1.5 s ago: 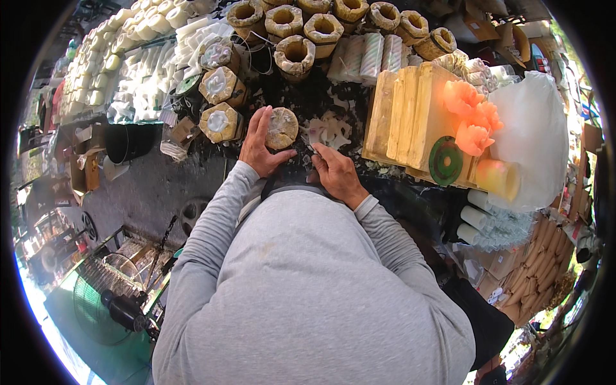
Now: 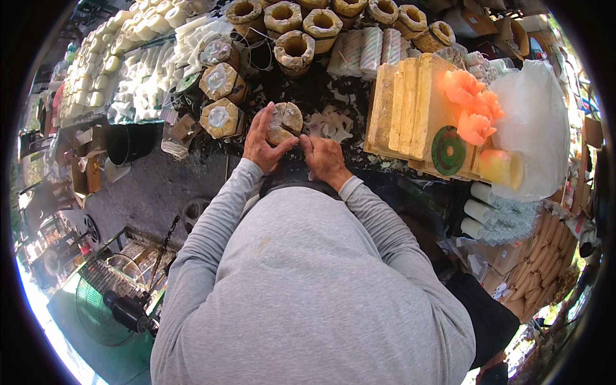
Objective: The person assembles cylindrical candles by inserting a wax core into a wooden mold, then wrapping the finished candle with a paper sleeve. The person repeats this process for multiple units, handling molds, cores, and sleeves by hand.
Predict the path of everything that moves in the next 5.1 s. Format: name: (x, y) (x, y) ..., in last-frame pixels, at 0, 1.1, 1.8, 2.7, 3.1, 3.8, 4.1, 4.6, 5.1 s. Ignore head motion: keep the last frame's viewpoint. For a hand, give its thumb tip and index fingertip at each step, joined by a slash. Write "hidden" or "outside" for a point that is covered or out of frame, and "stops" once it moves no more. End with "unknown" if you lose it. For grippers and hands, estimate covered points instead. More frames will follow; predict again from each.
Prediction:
yellow grooved mold segment: (293, 119) (310, 104) stops
yellow grooved mold segment: (278, 136) (273, 145) (280, 122) (267, 113) stops
yellow grooved mold segment: (277, 114) (291, 120) (317, 127) (283, 111) (271, 121) (275, 132) (287, 138) (298, 130) (315, 123)
white spiral-striped candle: hidden (290, 138) (330, 125) (306, 115) (328, 95) (396, 40) stops
small knife: (295, 135) hidden hidden hidden hidden hidden (341, 132) hidden hidden
left hand: (295, 143)/(269, 101) (268, 141)/(254, 102) (284, 118)/(270, 100) (278, 99)/(288, 93) (272, 111)/(279, 104) (252, 110)/(283, 114) (270, 115)/(294, 124) (295, 147)/(291, 130) (301, 144)/(301, 112)
right hand: (303, 139)/(311, 148) (308, 115)/(313, 106) (343, 116)/(324, 112) (302, 107)/(307, 104) (319, 90)/(321, 79) (355, 41)/(371, 43) (290, 142)/(308, 119) (313, 115)/(313, 107) (317, 124)/(306, 115)

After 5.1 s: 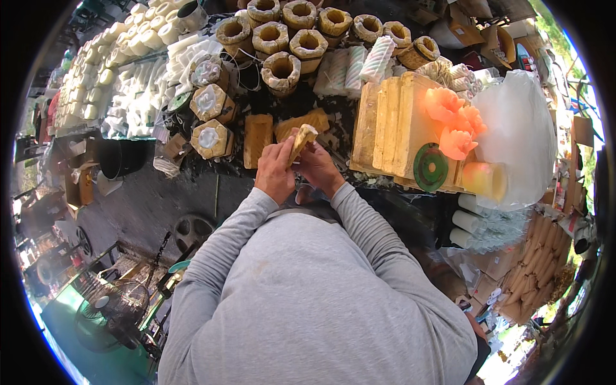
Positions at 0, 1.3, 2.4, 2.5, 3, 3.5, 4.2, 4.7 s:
yellow grooved mold segment: (301, 123) (301, 123) (301, 123) (301, 123) (301, 123) (301, 123) (290, 122) (287, 141)
yellow grooved mold segment: (257, 140) (253, 161) (252, 169) (250, 168) (250, 179) (233, 186) (233, 186) (261, 166)
yellow grooved mold segment: (301, 143) (310, 160) (277, 157) (275, 155) (271, 165) (257, 177) (257, 177) (279, 161)
left hand: (288, 164)/(288, 133) (258, 191)/(262, 158) (236, 157)/(266, 142) (233, 153)/(266, 141) (235, 162)/(262, 150) (219, 176)/(240, 160) (223, 180)/(242, 161) (248, 149)/(271, 146)
right hand: (303, 144)/(293, 135) (308, 176)/(308, 145) (277, 161)/(278, 140) (273, 154)/(275, 139) (271, 149)/(272, 158) (298, 125)/(293, 133) (295, 122)/(295, 128) (315, 150)/(323, 142)

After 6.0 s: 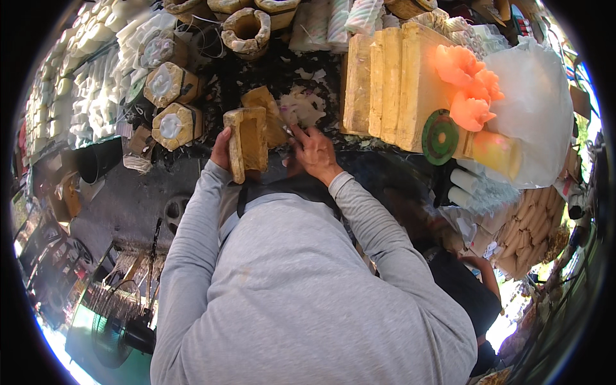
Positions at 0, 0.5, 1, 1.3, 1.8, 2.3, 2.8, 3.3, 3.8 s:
yellow grooved mold segment: (267, 112) (267, 112) (267, 112) (259, 116) (295, 136) (247, 132) (249, 119) (250, 124) (251, 129)
yellow grooved mold segment: (235, 144) (247, 150) (234, 161) (227, 173) (228, 154) (230, 127) (242, 132) stops
yellow grooved mold segment: (254, 139) (267, 146) (255, 156) (247, 164) (247, 139) (239, 102) (238, 109) (244, 113) (250, 112)
small knife: (287, 129) (282, 116) (296, 119) (304, 121) hidden hidden hidden hidden hidden
left hand: (226, 127)/(250, 120) (246, 138)/(257, 126) (230, 148)/(243, 135) (219, 162)/(231, 145) (212, 143)/(228, 121) (244, 130)/(229, 109) (262, 149)/(222, 105) (273, 144)/(224, 109) (268, 142)/(231, 106)
right hand: (292, 141)/(292, 126) (287, 130)/(290, 115) (278, 125)/(286, 104) (271, 127)/(282, 110) (295, 144)/(288, 118) (248, 136)/(271, 95) (254, 142)/(250, 92) (259, 144)/(256, 95) (266, 126)/(250, 105)

